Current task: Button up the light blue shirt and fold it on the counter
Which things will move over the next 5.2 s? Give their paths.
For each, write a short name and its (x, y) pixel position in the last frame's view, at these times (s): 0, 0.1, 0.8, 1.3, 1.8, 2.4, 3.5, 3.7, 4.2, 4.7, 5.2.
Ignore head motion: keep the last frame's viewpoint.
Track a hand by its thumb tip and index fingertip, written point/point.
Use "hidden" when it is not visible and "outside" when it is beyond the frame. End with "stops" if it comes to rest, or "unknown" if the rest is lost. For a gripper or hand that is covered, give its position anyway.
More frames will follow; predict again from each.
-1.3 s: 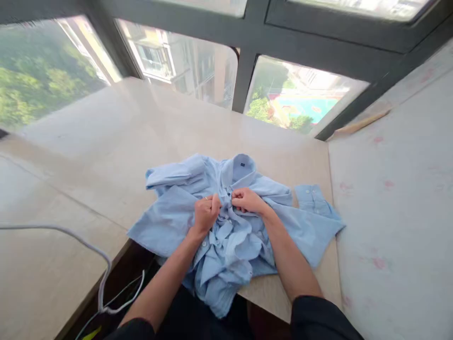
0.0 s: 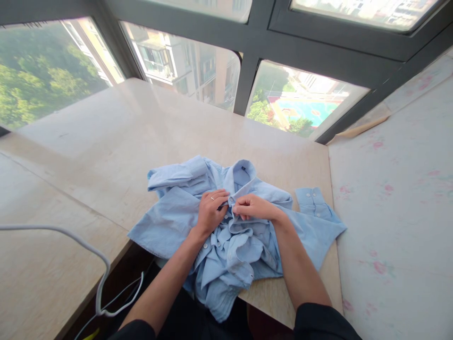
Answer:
right hand: (234, 210)/(238, 216) (232, 198)/(236, 204) (234, 200)/(233, 201) (232, 198)/(229, 199) (232, 199)/(229, 201) (233, 199)/(229, 200) (231, 203)/(233, 204) (231, 201)/(232, 202) stops

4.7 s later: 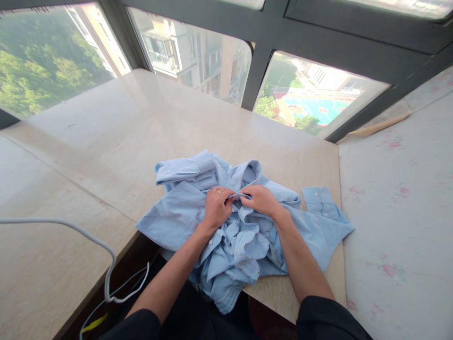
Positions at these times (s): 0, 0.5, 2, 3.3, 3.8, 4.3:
left hand: (234, 197)/(237, 196) (236, 200)/(237, 195) (229, 193)/(234, 192) (229, 191)/(229, 190) stops
right hand: (242, 198)/(239, 200) (241, 198)/(239, 199) (237, 192)/(234, 191) (234, 196)/(231, 195) stops

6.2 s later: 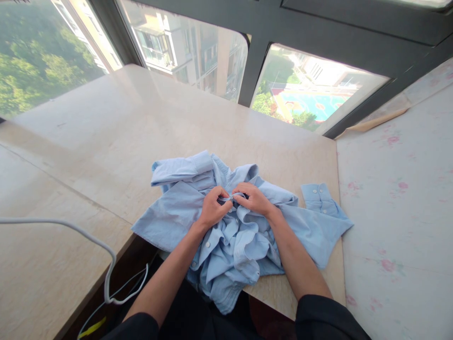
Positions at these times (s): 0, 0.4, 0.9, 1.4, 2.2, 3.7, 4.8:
light blue shirt: (238, 229) (238, 229) (238, 228) (238, 227) (242, 222) (232, 226) (227, 221)
left hand: (229, 201)/(226, 201) (228, 201)/(226, 201) (224, 204)/(221, 207) (219, 201)/(221, 203) (173, 186)/(169, 182) (196, 185)/(199, 186) (204, 196)/(202, 186)
right hand: (234, 196)/(232, 199) (233, 196)/(233, 199) (236, 193)/(236, 196) (259, 177)/(255, 179) (342, 159)/(336, 157) (205, 205)/(197, 199) (216, 236)/(213, 219)

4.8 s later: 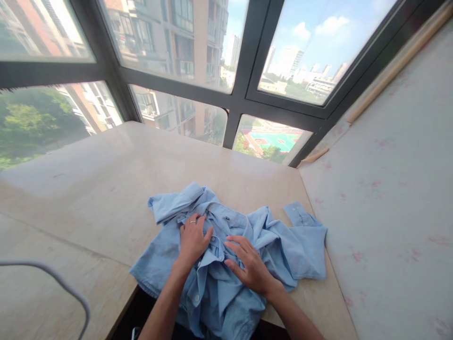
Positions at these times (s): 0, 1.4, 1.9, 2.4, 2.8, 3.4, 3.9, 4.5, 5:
light blue shirt: (230, 251) (228, 243) (191, 190) (118, 82) (164, 199) stops
left hand: (209, 227)/(206, 218) (192, 248)/(197, 238) unknown
right hand: (229, 261)/(223, 244) (251, 263)/(252, 254) (241, 264)/(238, 248) (232, 287)/(228, 279) (231, 289)/(227, 281) (259, 279)/(254, 271) (269, 270)/(263, 265) (264, 265)/(257, 261) (263, 264)/(257, 261)

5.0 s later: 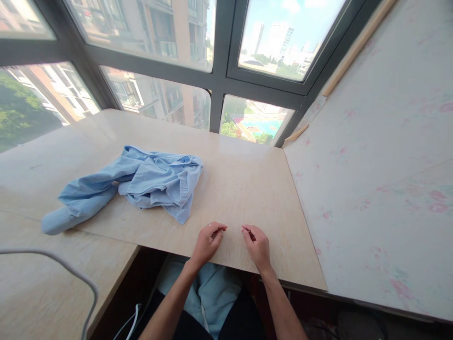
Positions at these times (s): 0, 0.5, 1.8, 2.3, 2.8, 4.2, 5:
light blue shirt: (149, 181) (149, 181) (157, 187) (182, 196) (203, 204) (181, 191) (212, 215)
left hand: (221, 230)/(227, 230) (216, 235)/(222, 235) (199, 180)/(205, 175) unknown
right hand: (246, 229)/(241, 228) (245, 230)/(241, 228) (242, 235)/(240, 231) (236, 238)/(237, 225) (248, 221)/(254, 210) (281, 144)/(284, 147) (265, 209)/(264, 209)

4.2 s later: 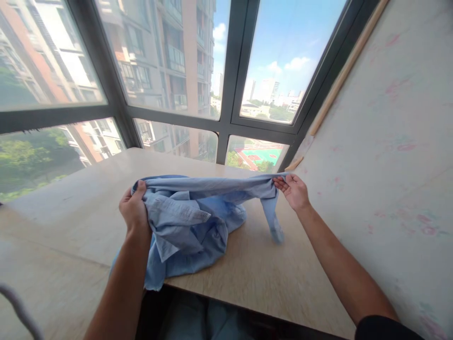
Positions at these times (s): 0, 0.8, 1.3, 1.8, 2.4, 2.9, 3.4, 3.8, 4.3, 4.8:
light blue shirt: (198, 219) (224, 244) (221, 250) (236, 253) (234, 251) (236, 253) (229, 252) (230, 251) (226, 245) (215, 237)
right hand: (282, 175)/(285, 177) (276, 238)/(274, 238) (258, 248)/(261, 235) (251, 238)/(251, 231) (238, 237)/(237, 232) (266, 235)/(263, 232) (256, 244)/(252, 239) (249, 238)/(247, 228) (250, 212)/(253, 204) (241, 207)/(242, 203)

